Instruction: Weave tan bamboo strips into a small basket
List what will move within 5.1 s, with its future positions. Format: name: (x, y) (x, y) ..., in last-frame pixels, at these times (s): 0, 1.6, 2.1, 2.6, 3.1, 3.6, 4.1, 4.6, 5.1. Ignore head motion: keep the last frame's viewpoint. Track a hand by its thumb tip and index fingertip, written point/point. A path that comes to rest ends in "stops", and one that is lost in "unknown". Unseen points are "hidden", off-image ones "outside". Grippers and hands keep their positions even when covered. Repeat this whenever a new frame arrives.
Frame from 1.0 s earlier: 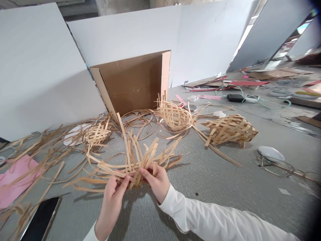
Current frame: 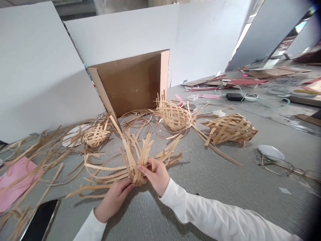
partly woven bamboo strip basket: (134, 169) (132, 170) (133, 170) (132, 168) (133, 170) (133, 171) (131, 171) (133, 174) (136, 175)
left hand: (135, 183)/(136, 192) (136, 175)/(135, 178) (128, 172)/(129, 168) (136, 180)/(136, 180) (134, 180)/(133, 183) (135, 181)/(131, 185) (132, 179)/(129, 181) (133, 179)/(133, 177) (132, 182)/(134, 175)
right hand: (137, 165)/(143, 170) (134, 171)/(137, 171) (136, 167)/(142, 171) (132, 173)/(135, 172) (149, 181)/(145, 169) (143, 184)/(139, 169) (140, 191)/(135, 184) (142, 181)/(137, 176) (145, 171)/(143, 165)

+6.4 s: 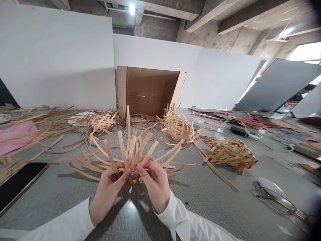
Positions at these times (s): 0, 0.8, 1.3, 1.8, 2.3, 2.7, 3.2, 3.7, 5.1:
partly woven bamboo strip basket: (131, 168) (130, 166) (130, 170) (131, 169) (131, 169) (132, 169) (134, 168) (133, 171) (131, 176)
left hand: (134, 171)/(134, 171) (133, 169)/(131, 171) (130, 168)/(129, 171) (131, 166)/(130, 166) (127, 166)/(127, 158) (131, 168)/(129, 170) (135, 171)/(134, 174) (125, 165)/(126, 160) (127, 188)/(133, 185)
right hand: (138, 166)/(137, 174) (130, 171)/(131, 169) (138, 166)/(134, 169) (129, 173)/(132, 169) (133, 170)/(135, 169) (131, 172)/(134, 174) (134, 167)/(137, 171) (142, 161)/(141, 165) (137, 196)/(132, 187)

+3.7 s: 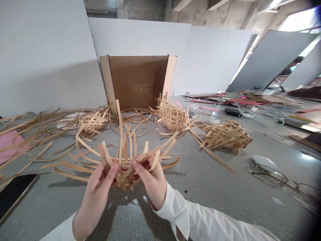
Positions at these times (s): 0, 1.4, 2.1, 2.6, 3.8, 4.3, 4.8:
partly woven bamboo strip basket: (126, 171) (126, 176) (129, 175) (130, 177) (127, 175) (128, 175) (131, 173)
left hand: (117, 166)/(119, 160) (123, 188)/(129, 184) (127, 188)/(128, 192) (123, 188)/(126, 192) (120, 183)/(125, 188) (127, 187)/(129, 183) (130, 181)/(132, 185)
right hand: (133, 161)/(134, 163) (134, 195)/(127, 187) (135, 187)/(134, 189) (129, 194)/(128, 186) (131, 184)/(123, 181) (126, 186)/(120, 184) (132, 179)/(128, 179)

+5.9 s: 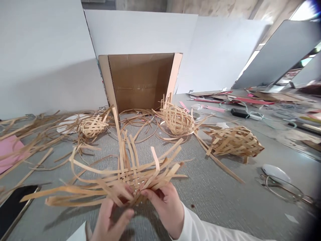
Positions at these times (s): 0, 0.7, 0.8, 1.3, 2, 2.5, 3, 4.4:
partly woven bamboo strip basket: (133, 183) (131, 179) (131, 180) (134, 176) (135, 179) (133, 177) stops
left hand: (131, 204)/(131, 197) (134, 199)/(137, 196) (135, 200)/(137, 198) (135, 185)/(139, 186) (136, 190)/(133, 198) (128, 187)/(130, 190) (134, 184)/(135, 187) (136, 183)/(138, 191)
right hand: (142, 188)/(137, 194) (140, 181)/(134, 183) (139, 182)/(133, 184) (137, 185)/(134, 182) (135, 186)/(132, 190) (139, 183)/(136, 190) (135, 189)/(134, 178) (142, 186)/(140, 184)

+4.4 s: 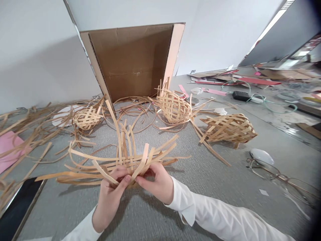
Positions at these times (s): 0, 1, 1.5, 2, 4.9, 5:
partly woven bamboo strip basket: (127, 169) (128, 169) (126, 171) (126, 172) (126, 185) (131, 175)
left hand: (130, 175)/(133, 181) (128, 180)/(128, 182) (133, 208)/(140, 211) (132, 202)/(135, 208) (112, 223)/(130, 210) (115, 202)/(129, 195)
right hand: (136, 178)/(134, 177) (133, 173)/(133, 180) (142, 206)/(138, 209) unknown

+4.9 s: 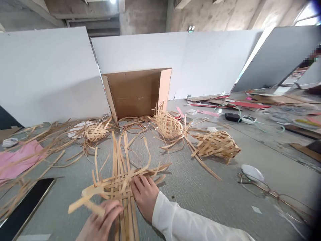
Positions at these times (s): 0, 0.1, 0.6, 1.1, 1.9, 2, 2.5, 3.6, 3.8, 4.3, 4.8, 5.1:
partly woven bamboo strip basket: (122, 187) (128, 179) (134, 163) (133, 165) (132, 165) stops
thin bamboo sliver: hidden hidden hidden (168, 151) (204, 114) (201, 121) hidden hidden hidden hidden hidden hidden
left hand: (107, 217)/(124, 209) (112, 198)/(123, 195) (122, 182)/(134, 172) (121, 183)/(132, 173) (122, 183)/(132, 173) (122, 183)/(132, 172) (120, 183)/(132, 175) (121, 182)/(132, 179) (121, 182)/(132, 179) (122, 181)/(132, 179) stops
right hand: (135, 193)/(131, 181) (140, 189)/(137, 175) (148, 169)/(143, 164) (174, 152)/(169, 155) (199, 122)/(200, 125) (200, 127)/(204, 129) (164, 148)/(161, 144) (142, 174)/(136, 172) stops

